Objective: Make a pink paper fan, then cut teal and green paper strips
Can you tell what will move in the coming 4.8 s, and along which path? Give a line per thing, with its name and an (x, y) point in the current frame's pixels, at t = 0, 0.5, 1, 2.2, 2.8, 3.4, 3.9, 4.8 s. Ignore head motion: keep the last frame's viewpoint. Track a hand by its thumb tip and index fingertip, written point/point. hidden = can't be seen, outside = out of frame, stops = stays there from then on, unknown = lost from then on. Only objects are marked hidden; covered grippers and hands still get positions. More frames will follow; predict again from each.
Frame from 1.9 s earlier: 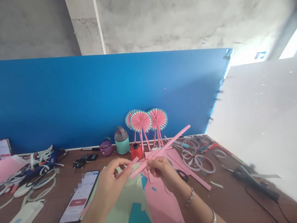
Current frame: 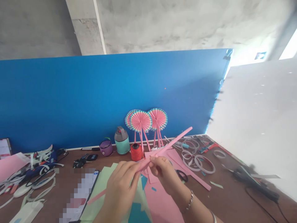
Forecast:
pink pleated paper fan with teal rim: (145, 163) (146, 162) (145, 166) (135, 152) (134, 147) (131, 148) stops
left hand: (136, 172)/(143, 163) (133, 171)/(142, 162) (143, 168)/(145, 176) (129, 161)/(128, 151) (131, 157)/(130, 155) (131, 159)/(130, 158) (131, 160)/(132, 155) (138, 163)/(139, 155)
right hand: (151, 157)/(151, 168) (153, 154)/(153, 163) (145, 165)/(145, 177) (150, 157)/(152, 153) (149, 157)/(148, 159) (146, 161)/(146, 169) (142, 167)/(145, 178) (142, 175)/(139, 169)

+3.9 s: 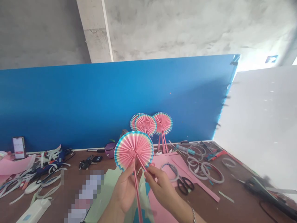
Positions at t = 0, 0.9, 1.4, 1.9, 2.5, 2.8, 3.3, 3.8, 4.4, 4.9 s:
pink pleated paper fan with teal rim: (135, 152) (136, 152) (139, 152) (147, 156) (149, 158) (149, 159) (149, 159) (151, 162) (152, 161) (155, 161)
left hand: (135, 164)/(136, 159) (143, 167)/(143, 159) (146, 169)/(145, 157) (150, 174)/(149, 163) (154, 174)/(154, 165) (153, 175)/(152, 166) (153, 177)/(152, 169) (157, 181)/(153, 171) (155, 179)/(154, 188) (157, 181)/(157, 183)
right hand: (146, 172)/(149, 183) (146, 180)/(143, 174) (146, 178)/(144, 185) (154, 168)/(150, 169) (155, 166)/(151, 171) (155, 166)/(152, 173) (155, 167)/(152, 171) (157, 168)/(152, 169) (157, 164)/(153, 169) (160, 163)/(159, 170)

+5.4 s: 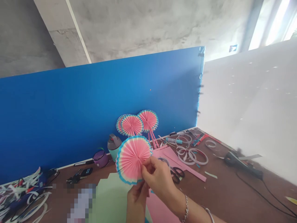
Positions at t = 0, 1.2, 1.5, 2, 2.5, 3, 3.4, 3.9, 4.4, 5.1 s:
pink pleated paper fan with teal rim: (135, 160) (140, 151) (139, 153) (114, 153) (114, 157) (112, 158) (102, 155) (78, 152) (126, 148) (148, 122)
left hand: (148, 182)/(149, 191) (139, 173)/(140, 179) (141, 177)/(142, 186) (130, 169)/(133, 164) (133, 171)/(137, 166) (132, 171)/(133, 169) (120, 166)/(122, 166) (99, 162)/(99, 162) (134, 170)/(139, 167) (133, 169)/(135, 166)
right hand: (146, 168)/(145, 171) (151, 149)/(150, 147) (151, 150)/(150, 147) (138, 176)/(136, 178) (138, 179)/(134, 168) (135, 178)/(134, 186) (132, 181)/(132, 195) (143, 179)/(142, 189) (137, 172)/(138, 183) (155, 139)/(154, 142)

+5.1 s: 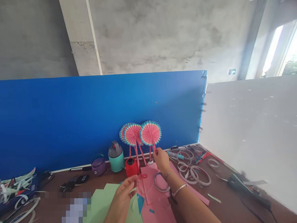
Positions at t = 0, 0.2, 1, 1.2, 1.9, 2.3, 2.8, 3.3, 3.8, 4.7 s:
stack of pink paper sheets: (158, 209) (158, 209) (158, 209) (158, 209) (158, 209) (158, 209) (158, 209) (158, 209) (166, 220) outside
left hand: (134, 181)/(136, 177) (134, 181)/(136, 178) (134, 182)/(136, 178) (134, 182)/(136, 178) (138, 190)/(139, 183) (143, 209)/(147, 201) (145, 214)/(145, 196) outside/(152, 196) outside/(160, 204) outside/(154, 205)
right hand: (156, 151)/(155, 154) (156, 152)/(155, 154) (155, 155)/(158, 157) (156, 156)/(160, 156) (155, 207)/(150, 207) (158, 204)/(158, 203) (161, 206)/(161, 204) (164, 207)/(163, 207) (167, 204)/(166, 204) (163, 212)/(164, 213)

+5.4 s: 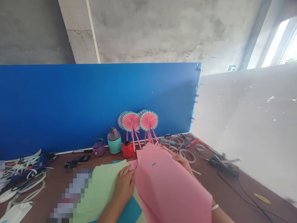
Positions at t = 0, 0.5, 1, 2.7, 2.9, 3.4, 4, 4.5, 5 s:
stack of pink paper sheets: (169, 185) (159, 181) (169, 180) (148, 192) (150, 199) (149, 183) (148, 181) (151, 169) (150, 169)
left hand: (132, 177)/(135, 170) (129, 171)/(131, 163) (134, 167)/(133, 158) (130, 173)/(128, 157) (135, 180)/(136, 161) (132, 166)/(137, 165) (135, 161)/(137, 166) (138, 137)/(139, 144) (132, 154)/(135, 152)
right hand: (171, 158)/(162, 153) (164, 161)/(164, 164) (176, 159)/(173, 158) (164, 156)/(158, 158) (157, 164)/(152, 169) (152, 169)/(149, 165) (152, 167)/(151, 167) (157, 161)/(156, 160) (156, 162)/(155, 161)

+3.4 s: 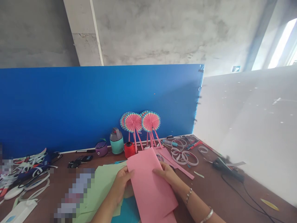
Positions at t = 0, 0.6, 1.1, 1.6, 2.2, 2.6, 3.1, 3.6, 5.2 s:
stack of pink paper sheets: (151, 184) (150, 182) (153, 170) (152, 170) (152, 171) (151, 173) (150, 172) (150, 171) (149, 180)
left hand: (134, 167)/(139, 166) (136, 162)/(139, 166) (140, 138)/(141, 145) (134, 155)/(136, 152) (131, 137)/(135, 139) (140, 151)/(142, 156) (126, 164)/(127, 163) (132, 141)/(135, 141) (137, 164)/(139, 174)
right hand: (153, 170)/(151, 166) (154, 168)/(152, 168) (159, 162)/(157, 161) (158, 163)/(157, 162) (160, 162)/(157, 161) (157, 165)/(154, 162) (157, 165)/(154, 163) (159, 164)/(156, 163) (157, 163)/(154, 165)

